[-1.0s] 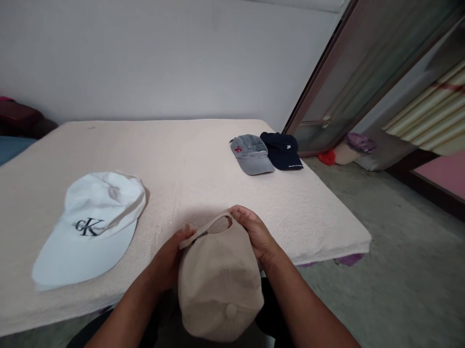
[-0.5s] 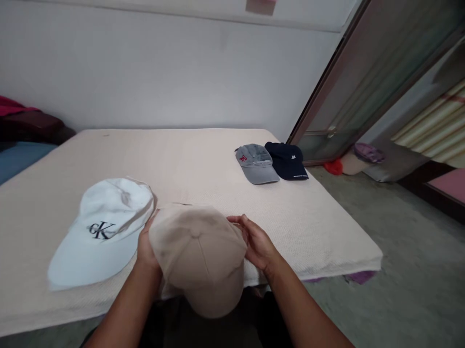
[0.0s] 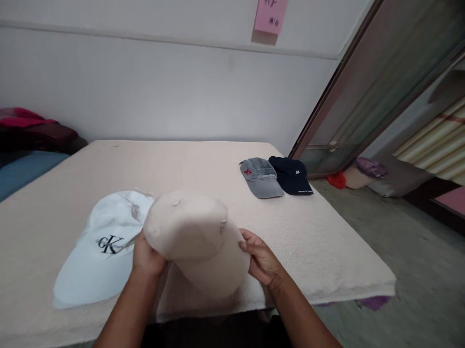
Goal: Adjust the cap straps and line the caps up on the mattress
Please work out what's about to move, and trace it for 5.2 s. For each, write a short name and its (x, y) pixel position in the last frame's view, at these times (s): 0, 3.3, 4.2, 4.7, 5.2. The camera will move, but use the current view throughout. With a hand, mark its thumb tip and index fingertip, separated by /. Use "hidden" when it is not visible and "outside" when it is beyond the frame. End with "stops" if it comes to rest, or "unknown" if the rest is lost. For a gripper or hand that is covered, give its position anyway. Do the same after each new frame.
beige cap: (198, 240) (230, 176) stops
white CK cap: (108, 244) (217, 263) (222, 316) (221, 309) (230, 306)
left hand: (154, 219)/(163, 206) (183, 222)/(204, 226) (225, 282)/(227, 276) (221, 255)/(223, 256) (220, 255)/(218, 250)
right hand: (240, 245)/(232, 233) (254, 241)/(253, 244) (229, 245)/(224, 250) (234, 244)/(228, 251) (247, 237)/(249, 245)

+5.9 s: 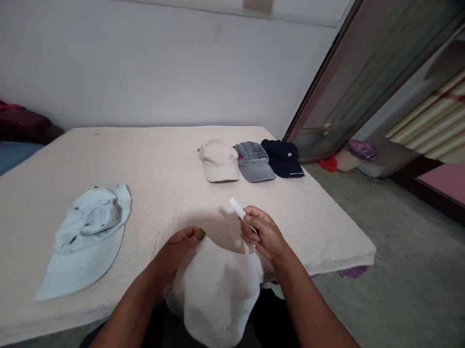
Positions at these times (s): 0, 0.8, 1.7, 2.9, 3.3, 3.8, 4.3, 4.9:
white CK cap: (217, 290) (216, 297) (216, 306) (220, 305) (221, 306) (222, 306) (202, 262) (251, 214)
left hand: (204, 237)/(208, 236) (208, 240)/(210, 247) (215, 254)/(218, 257) (217, 255)/(211, 249) (221, 258)/(214, 251) (219, 254)/(218, 243) unknown
right hand: (243, 217)/(244, 220) (227, 236)/(231, 242) (221, 248)/(221, 248) (221, 245)/(218, 238) (217, 248)/(215, 245) (215, 250)/(215, 244) (237, 230)/(232, 235) (301, 218)/(298, 210)

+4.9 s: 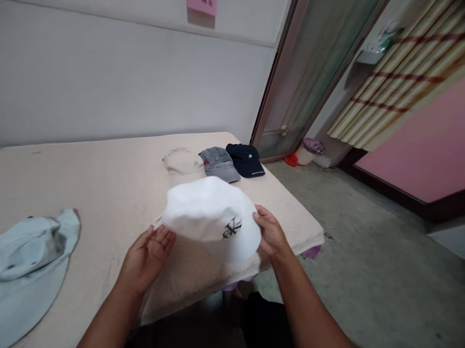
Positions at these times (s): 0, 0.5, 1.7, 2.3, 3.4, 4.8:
white CK cap: (214, 218) (270, 207) stops
light blue cap: (33, 271) (33, 271) (33, 271) (93, 286) (136, 327) (142, 337)
left hand: (158, 229)/(165, 220) (177, 238)/(179, 233) unknown
right hand: (253, 215)/(252, 209) (305, 214)/(303, 211) (137, 267)/(130, 272) (122, 259)/(127, 255) (165, 286)/(154, 280) (162, 264)/(166, 274)

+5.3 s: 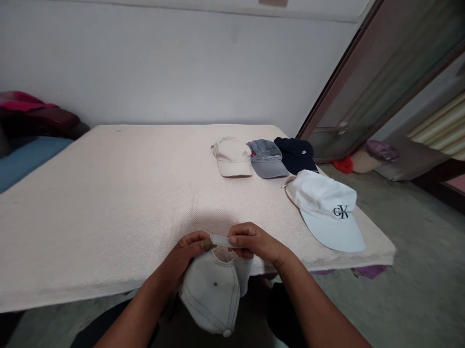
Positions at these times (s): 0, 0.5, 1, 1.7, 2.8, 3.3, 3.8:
right hand: (229, 241)/(231, 249) (222, 247)/(227, 254) (222, 247)/(228, 253) (213, 237)/(219, 246) (211, 233)/(217, 243) (211, 235)/(217, 246) (213, 230)/(219, 241)

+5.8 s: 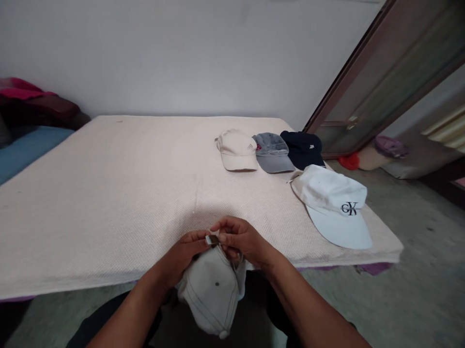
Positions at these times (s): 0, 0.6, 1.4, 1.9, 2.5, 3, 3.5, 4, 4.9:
light blue cap: (214, 287) (215, 286) (215, 289) (215, 289) (214, 290) (211, 289) (211, 289) (210, 288) (202, 259)
left hand: (217, 240)/(221, 244) (209, 239)/(211, 241) (220, 246)/(226, 246) (211, 232)/(219, 245) (216, 246)/(225, 252) (210, 256)/(219, 246) (212, 247)/(221, 245) (214, 247)/(221, 246) (176, 206)/(179, 206)
right hand: (219, 238)/(216, 234) (227, 236)/(229, 242) (223, 242)/(217, 237) (221, 245)/(217, 240) (223, 242)/(220, 239) (224, 244)/(218, 240) (221, 246)/(216, 241) (216, 249)/(213, 243) (251, 255)/(239, 243)

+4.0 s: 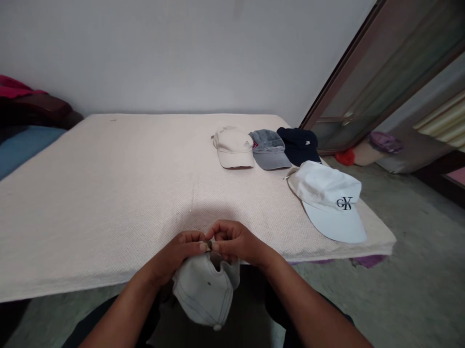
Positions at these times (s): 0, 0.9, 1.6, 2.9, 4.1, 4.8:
light blue cap: (206, 285) (198, 257) (266, 207) stops
left hand: (209, 245)/(216, 244) (170, 205)/(173, 205) (242, 193)/(246, 186) (225, 241)/(226, 235) unknown
right hand: (212, 247)/(209, 241) (246, 252)/(234, 240) (291, 177)/(288, 173) (305, 223)/(303, 220) (305, 227)/(310, 225) (309, 230)/(307, 226)

